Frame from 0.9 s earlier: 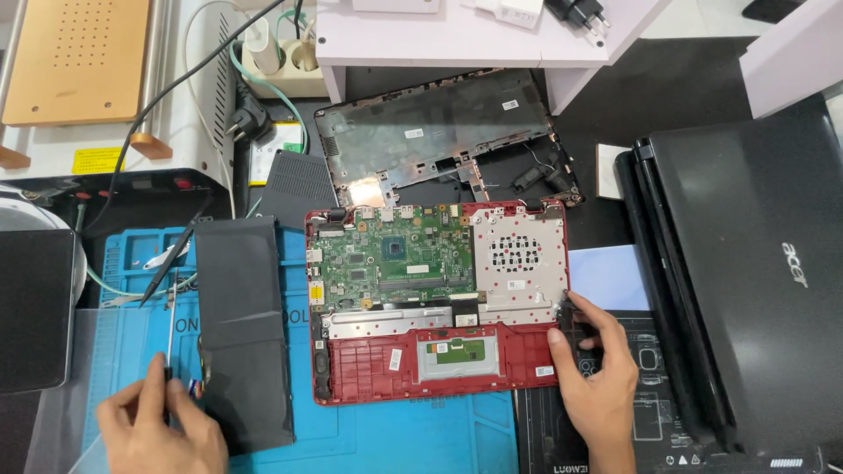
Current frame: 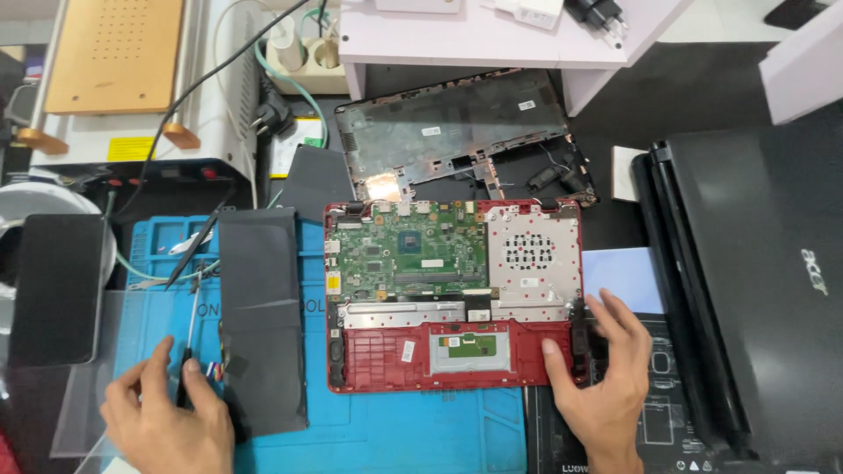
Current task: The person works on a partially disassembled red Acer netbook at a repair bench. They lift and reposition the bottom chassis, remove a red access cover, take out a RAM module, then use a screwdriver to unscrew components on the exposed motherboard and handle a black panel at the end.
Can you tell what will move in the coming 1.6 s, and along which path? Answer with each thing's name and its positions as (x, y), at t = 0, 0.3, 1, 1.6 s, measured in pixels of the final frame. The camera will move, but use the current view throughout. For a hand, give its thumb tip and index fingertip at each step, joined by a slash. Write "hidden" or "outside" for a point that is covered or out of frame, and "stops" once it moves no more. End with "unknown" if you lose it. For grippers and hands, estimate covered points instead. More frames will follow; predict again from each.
flat black laptop battery: (262, 323) (251, 325) (253, 321) (444, 342)
left hand: (193, 374)/(177, 356) (250, 373)/(214, 346) (279, 353)/(159, 329) (404, 325)/(409, 313)
right hand: (549, 338)/(592, 297) (477, 395)/(476, 351) (485, 390)/(482, 355) (589, 332)/(582, 292)

